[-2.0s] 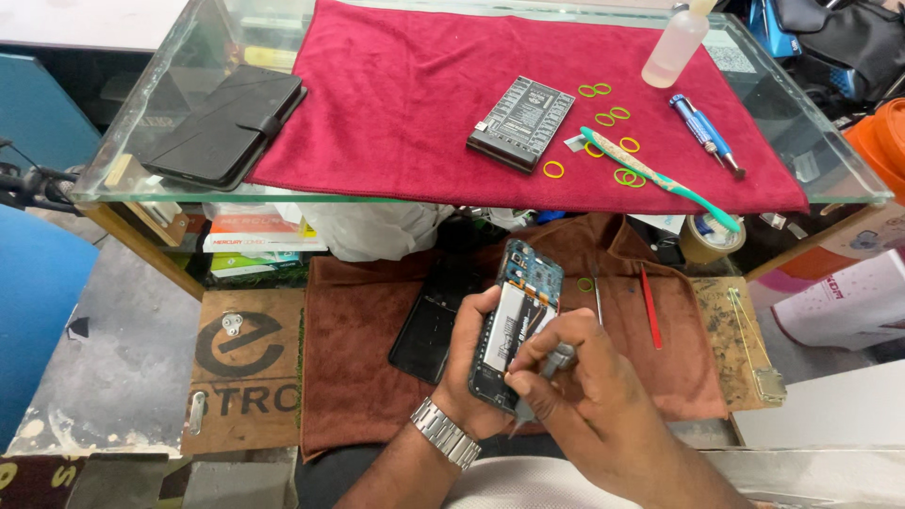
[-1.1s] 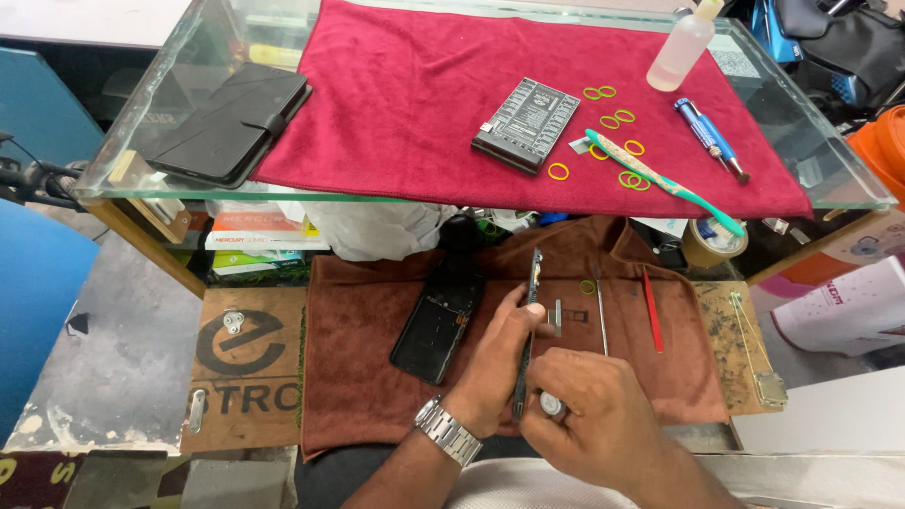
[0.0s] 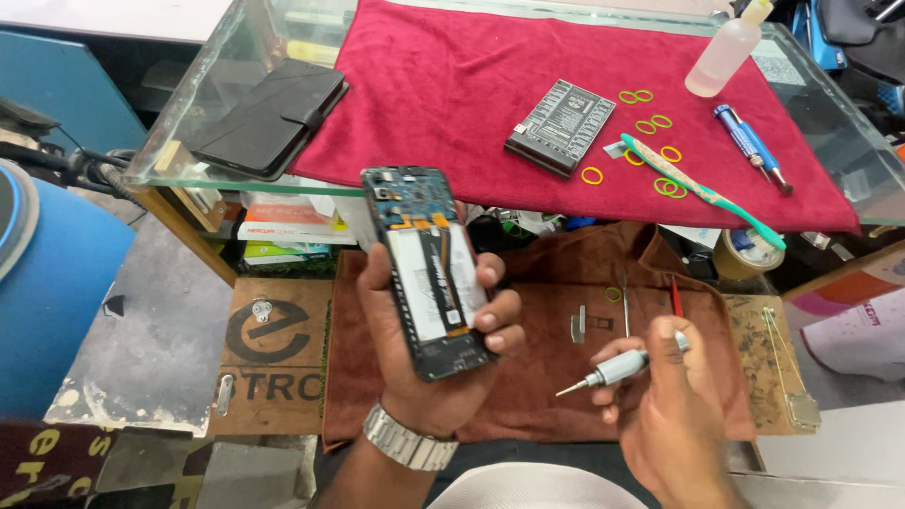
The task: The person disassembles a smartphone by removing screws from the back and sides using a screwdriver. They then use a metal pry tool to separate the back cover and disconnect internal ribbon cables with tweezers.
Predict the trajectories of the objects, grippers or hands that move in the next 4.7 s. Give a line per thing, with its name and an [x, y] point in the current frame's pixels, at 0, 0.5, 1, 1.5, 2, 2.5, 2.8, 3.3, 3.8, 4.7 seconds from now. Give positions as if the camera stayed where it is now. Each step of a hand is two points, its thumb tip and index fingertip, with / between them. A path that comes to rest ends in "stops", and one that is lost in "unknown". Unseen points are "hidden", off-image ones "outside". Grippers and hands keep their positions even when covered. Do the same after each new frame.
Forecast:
opened smartphone with exposed battery: [430, 273] [507, 306] [513, 301] [509, 303] [522, 311] [529, 316] [526, 311] [538, 322] [553, 329] [550, 330]
silver precision screwdriver: [626, 365] [634, 430] [615, 415] [596, 373] [600, 357] [605, 372] [600, 369] [599, 368] [605, 373] [610, 374]
left hand: [372, 253]/[458, 214] [451, 281]/[553, 254] [467, 276]/[552, 264] [471, 275]/[539, 266] [487, 282]/[550, 276] [493, 284]/[562, 280] [490, 282]/[557, 276] [509, 283]/[575, 291] [525, 288]/[592, 299] [524, 288]/[589, 304]
right hand: [658, 328]/[650, 331] [613, 431]/[703, 408] [608, 434]/[658, 399] [595, 394]/[617, 367] [592, 352]/[616, 341] [589, 370]/[614, 355] [591, 372]/[613, 354] [582, 397]/[618, 350] [590, 399]/[617, 359] [614, 393]/[631, 342]

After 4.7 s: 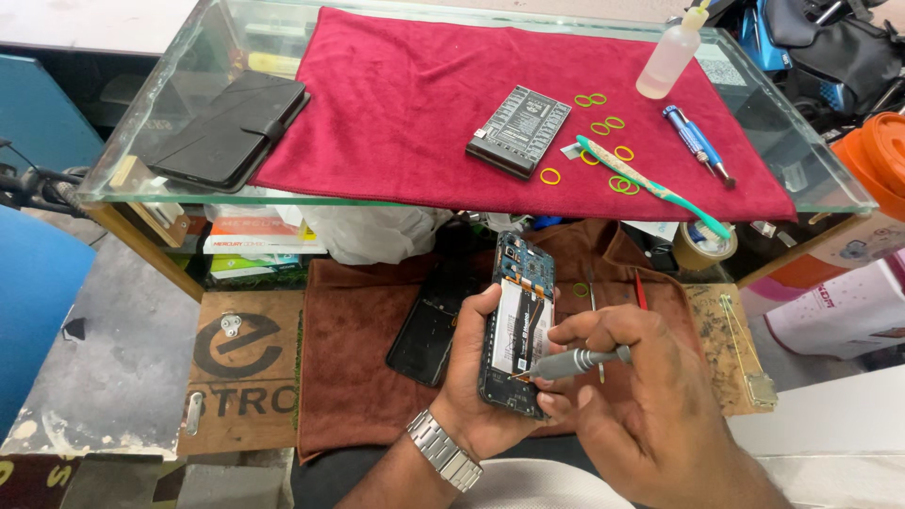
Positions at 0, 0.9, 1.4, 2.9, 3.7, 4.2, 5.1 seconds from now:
opened smartphone with exposed battery: [518, 325] [519, 331] [519, 356] [486, 304] [500, 309] [516, 369] [506, 319]
silver precision screwdriver: [573, 363] [584, 294] [508, 233] [587, 364] [571, 392] [576, 383] [585, 368]
left hand: [491, 285]/[553, 298] [505, 287]/[549, 321] [497, 289]/[540, 333] [437, 276]/[527, 255] [464, 282]/[534, 272] [490, 347]/[551, 338] [466, 290]/[541, 276]
right hand: [577, 382]/[591, 332] [581, 310]/[618, 249] [518, 207]/[508, 210] [550, 384]/[640, 320] [553, 384]/[588, 388] [576, 384]/[598, 397] [578, 398]/[596, 342]

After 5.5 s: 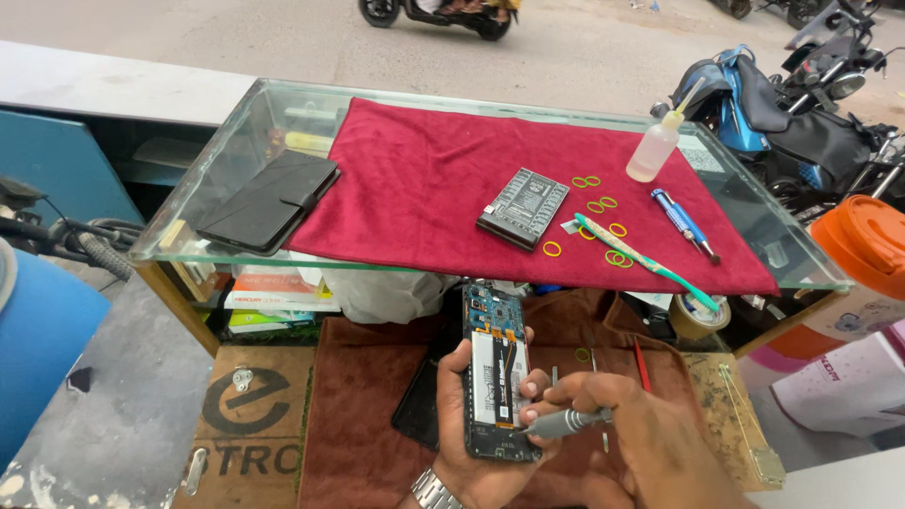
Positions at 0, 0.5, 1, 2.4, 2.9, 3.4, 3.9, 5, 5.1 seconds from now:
opened smartphone with exposed battery: [498, 370] [492, 359] [532, 400] [480, 350] [482, 352] [485, 352] [503, 357] stops
silver precision screwdriver: [568, 421] [561, 403] [542, 315] [596, 354] [584, 398] [583, 403] [586, 415] [588, 419] [586, 423]
left hand: [460, 345]/[527, 331] [453, 333]/[521, 319] [519, 353]/[545, 394] [439, 330]/[512, 310] [437, 330]/[516, 307] [440, 329]/[516, 308] [466, 336]/[530, 323] [468, 336]/[533, 330] [467, 336]/[533, 331]
right hand: [564, 467]/[568, 385] [549, 425]/[567, 337] [541, 316]/[552, 272] [569, 373]/[641, 302] [559, 418]/[621, 365] [558, 427]/[615, 380] [579, 411]/[603, 403] [586, 436]/[615, 402] [593, 446]/[612, 408]

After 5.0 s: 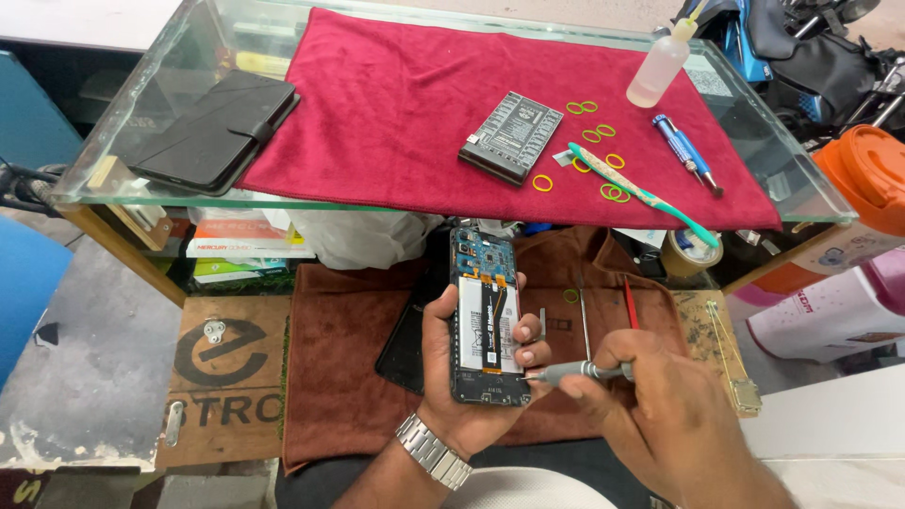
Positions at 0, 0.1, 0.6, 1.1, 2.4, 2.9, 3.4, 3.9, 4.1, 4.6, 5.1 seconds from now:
opened smartphone with exposed battery: [488, 315] [488, 316] [487, 316] [486, 313] [500, 322] [502, 353] [487, 321] [485, 314] [484, 314] [482, 314] [475, 311]
silver precision screwdriver: [577, 372] [575, 377] [579, 377] [581, 377] [602, 295] [509, 228] [582, 297] [595, 374] [598, 377] [582, 390] [570, 399]
left hand: [449, 289]/[521, 281] [448, 289]/[519, 281] [449, 289]/[521, 281] [448, 287]/[523, 279] [478, 288]/[525, 301] [483, 293]/[517, 330] [459, 286]/[515, 295] [444, 287]/[523, 276] [441, 288]/[523, 274] [442, 290]/[519, 275] [433, 292]/[504, 268]
right hand: [575, 390]/[606, 354] [582, 401]/[604, 361] [575, 380]/[610, 350] [583, 408]/[619, 361] [592, 292]/[584, 272] [505, 219]/[496, 217] [558, 305]/[584, 262] [572, 391]/[640, 332] [574, 393]/[645, 339] [558, 409]/[617, 356] [559, 400]/[585, 393]

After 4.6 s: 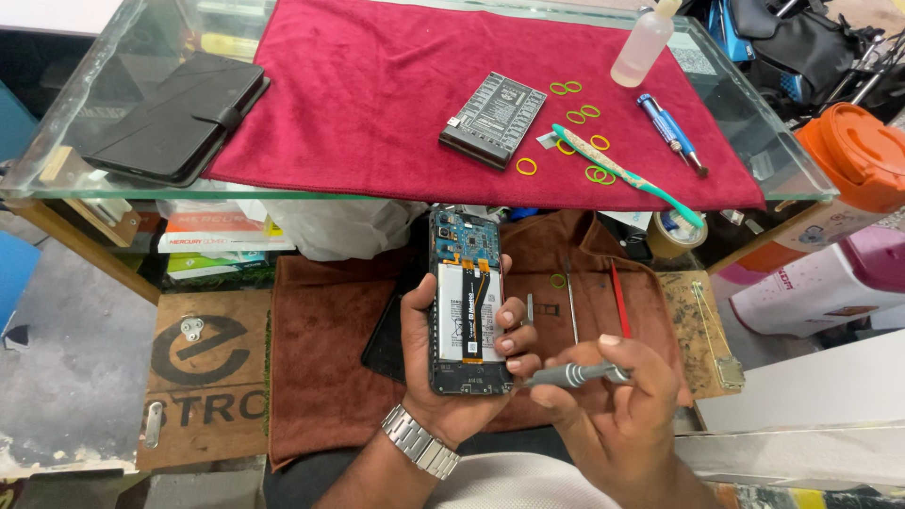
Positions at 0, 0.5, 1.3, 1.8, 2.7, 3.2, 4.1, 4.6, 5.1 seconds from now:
opened smartphone with exposed battery: [468, 303] [460, 300] [460, 302] [462, 303] [463, 302] [461, 302] [661, 463] [465, 304] [461, 309]
silver precision screwdriver: [570, 376] [558, 386] [564, 369] [567, 366] [572, 363] [591, 335] [474, 244] [611, 257] [556, 348]
left hand: [426, 279]/[505, 262] [417, 281]/[490, 255] [419, 280]/[489, 262] [421, 279]/[492, 267] [421, 280]/[492, 267] [419, 279]/[489, 264] outside/[652, 426] [422, 280]/[496, 268] [419, 279]/[493, 271]
right hand: [546, 397]/[605, 341] [547, 387]/[573, 380] [563, 375]/[587, 350] [563, 384]/[586, 348] [569, 370]/[592, 336] [573, 354]/[624, 259] [474, 242]/[463, 238] [607, 250]/[620, 232] [544, 367]/[609, 297]

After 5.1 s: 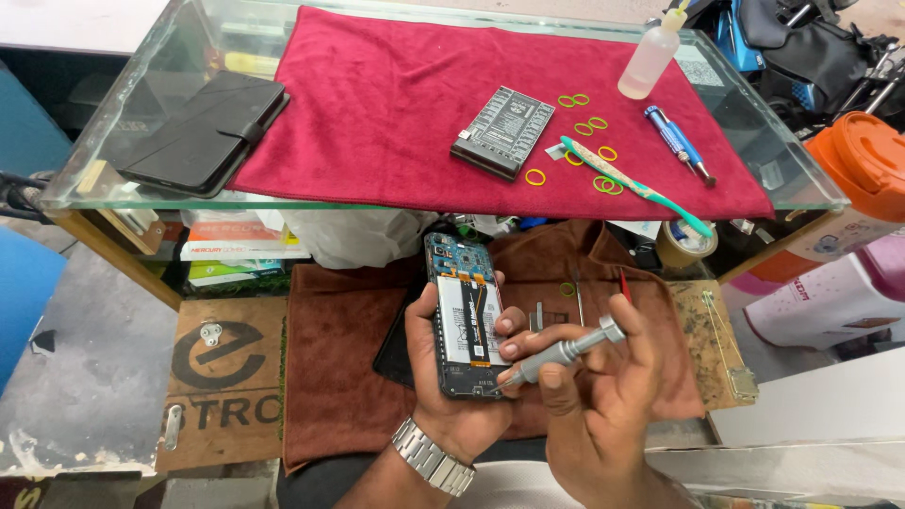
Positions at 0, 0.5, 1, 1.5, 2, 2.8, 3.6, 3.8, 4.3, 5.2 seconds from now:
opened smartphone with exposed battery: [468, 314] [467, 313] [471, 312] [472, 312] [470, 312] [466, 308] [308, 279] [327, 281] [374, 290] [457, 313]
silver precision screwdriver: [561, 352] [557, 357] [564, 376] [560, 370] [559, 365] [584, 321] [471, 250] [471, 259] [548, 294] [555, 380]
left hand: [427, 284]/[500, 277] [427, 286]/[498, 278] [433, 286]/[495, 278] [431, 288]/[495, 280] [432, 287]/[494, 278] [426, 283]/[489, 276] [243, 281]/[330, 209] [264, 282]/[346, 217] [315, 282]/[394, 229] [413, 289]/[490, 261]
right hand: [550, 372]/[614, 302] [551, 378]/[605, 307] [557, 379]/[559, 346] [552, 386]/[571, 339] [564, 382]/[563, 329] [571, 343]/[634, 243] [461, 252]/[460, 242] [459, 264]/[456, 254] [524, 304]/[548, 275] [530, 404]/[613, 330]

